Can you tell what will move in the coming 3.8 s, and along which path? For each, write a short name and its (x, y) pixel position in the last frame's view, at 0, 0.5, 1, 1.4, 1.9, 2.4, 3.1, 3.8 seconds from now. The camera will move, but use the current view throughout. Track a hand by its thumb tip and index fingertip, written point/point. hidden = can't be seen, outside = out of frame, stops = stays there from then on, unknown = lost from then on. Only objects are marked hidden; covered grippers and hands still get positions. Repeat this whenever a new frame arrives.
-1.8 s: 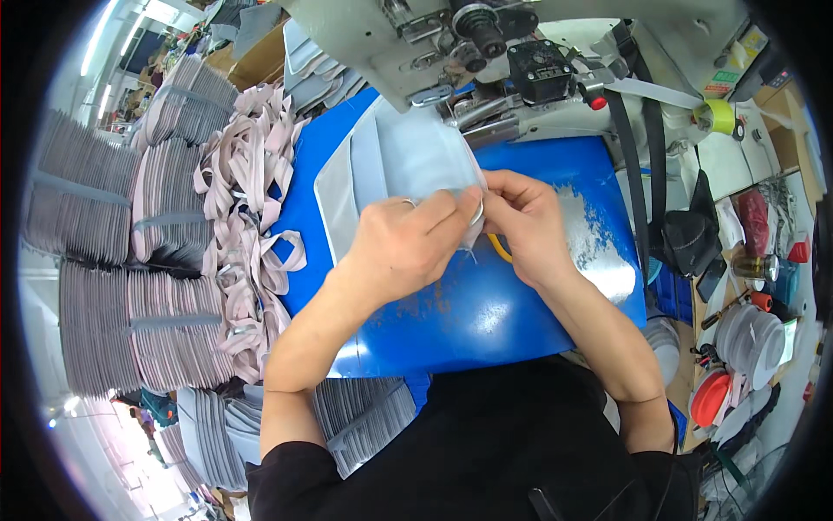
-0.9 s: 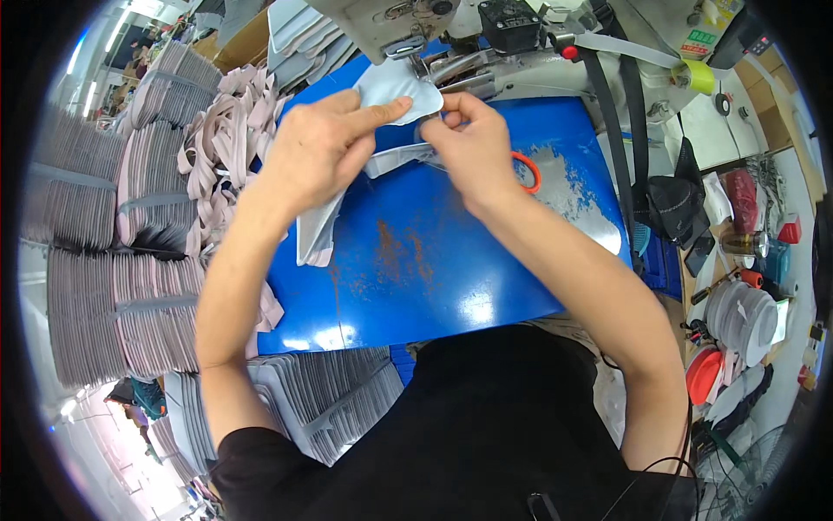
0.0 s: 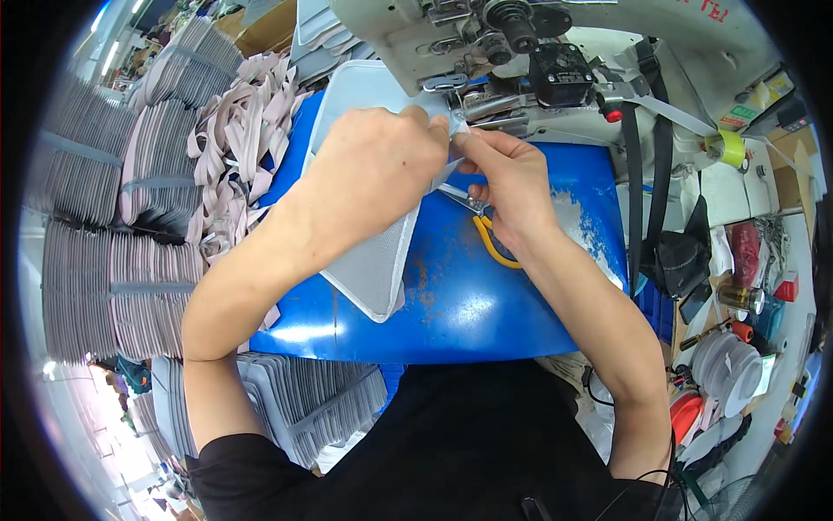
pink and gray pouch piece with mesh pocket: (375, 193) (378, 196) (431, 236) (438, 232) (418, 210) (395, 207) (390, 190) (380, 117)
left hand: (414, 157)/(437, 120) (431, 163)/(444, 124) (450, 174)/(460, 137) (448, 181)/(474, 146) (349, 200)/(330, 168) (307, 196)/(306, 164) (305, 166)/(304, 134) (305, 118)/(325, 110)
right hand: (458, 137)/(455, 138) (461, 137)/(456, 140) (475, 197)/(469, 173) (483, 189)/(463, 171) (490, 143)/(468, 134) (549, 134)/(531, 151) (487, 187)/(466, 160) unknown

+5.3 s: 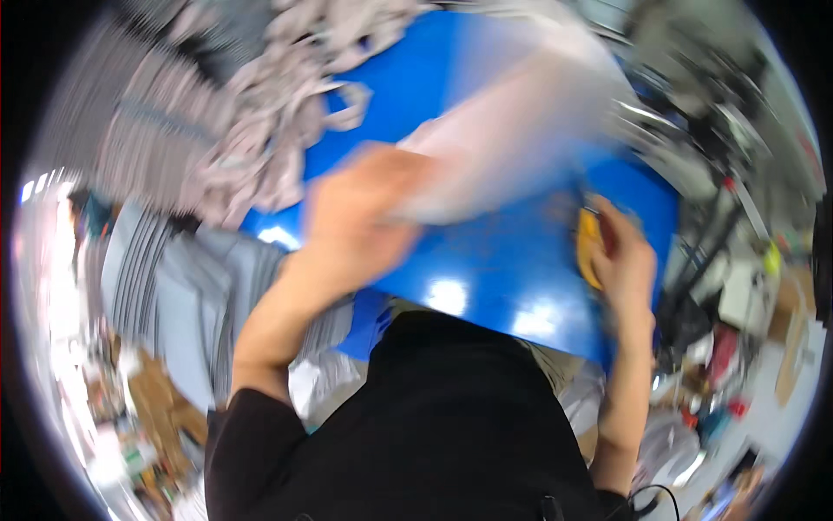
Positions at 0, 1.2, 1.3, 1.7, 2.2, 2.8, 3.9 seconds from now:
pink and gray pouch piece with mesh pocket: (508, 130) (475, 146) (475, 146) (475, 146) (482, 173) (499, 232) hidden
plain gray-blue fabric panel: hidden (347, 215) (417, 243) (467, 225) (452, 255) (465, 295) (524, 162)
scissors with red and yellow handles: (590, 228) (619, 223) stops
left hand: (410, 203)/(427, 170) (272, 91)/(280, 87) (350, 131)/(359, 130) (414, 128)/(408, 126) (409, 164)/(404, 153) (422, 233)/(411, 214) (586, 66)/(577, 61)
right hand: (592, 241)/(602, 206) (444, 227)/(444, 198) (492, 212)/(494, 210) (509, 159)/(519, 157) (533, 227)/(552, 225) (558, 282)/(592, 281) (598, 170)/(591, 178)

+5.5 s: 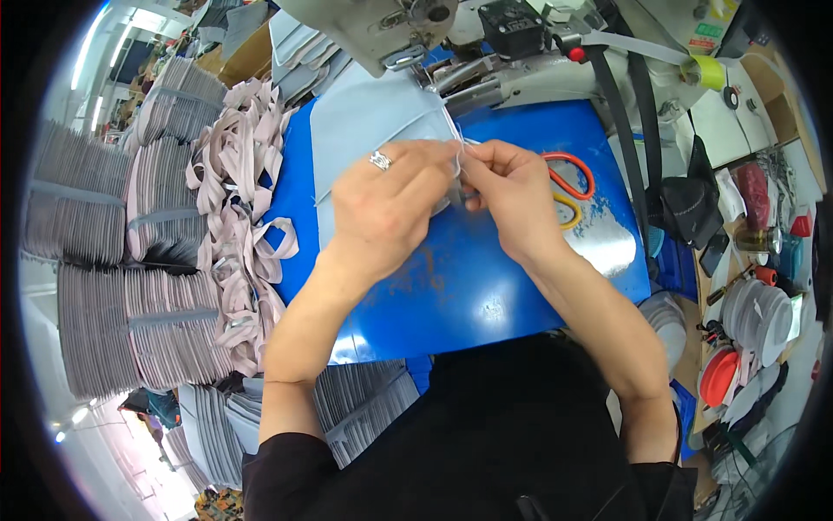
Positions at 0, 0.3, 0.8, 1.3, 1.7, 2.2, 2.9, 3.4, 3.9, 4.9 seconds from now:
pink and gray pouch piece with mesh pocket: (442, 199) (436, 169) (386, 150) (400, 172) (372, 168) (377, 182) (415, 203) (465, 230) (480, 240) (375, 168)
plain gray-blue fabric panel: (377, 137) (348, 112) (335, 103) (359, 120) (345, 102) (356, 106) (310, 126) (354, 166) (380, 180) (348, 151)
left hand: (433, 178)/(443, 170) (421, 137)/(431, 129) (422, 133)/(417, 120) (400, 175)/(391, 175) (444, 212)/(444, 200) (326, 138)/(402, 105) (382, 161)/(408, 112) (444, 153)/(442, 110) (451, 222)/(464, 204) (409, 191)/(426, 160)
right hand: (456, 157)/(454, 166) (441, 124)/(437, 130) (435, 106)/(438, 112) (430, 102)/(434, 115) (423, 128)/(427, 121) (432, 138)/(427, 124) (435, 127)/(429, 110) (450, 153)/(439, 119) (478, 207)/(466, 196) (426, 125)/(429, 117)

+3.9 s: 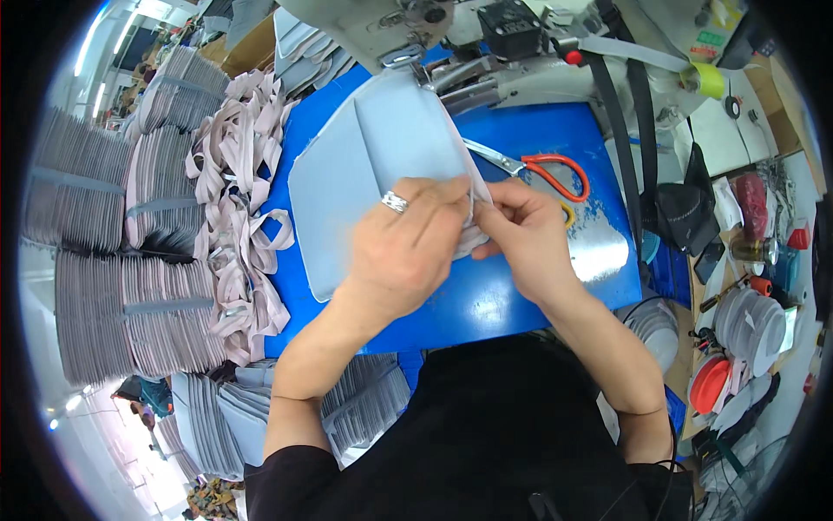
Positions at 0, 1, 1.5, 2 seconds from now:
pink and gray pouch piece with mesh pocket: (471, 238) (371, 163) (370, 192) (367, 204)
plain gray-blue fabric panel: (375, 176) (345, 146) (367, 115) (336, 125)
left hand: (443, 220)/(457, 203) (404, 188)/(422, 158) (343, 151)/(397, 111) (359, 136)/(399, 105)
right hand: (471, 206)/(460, 195) (424, 123)/(427, 115) (432, 136)/(427, 120) (430, 121)/(429, 111)

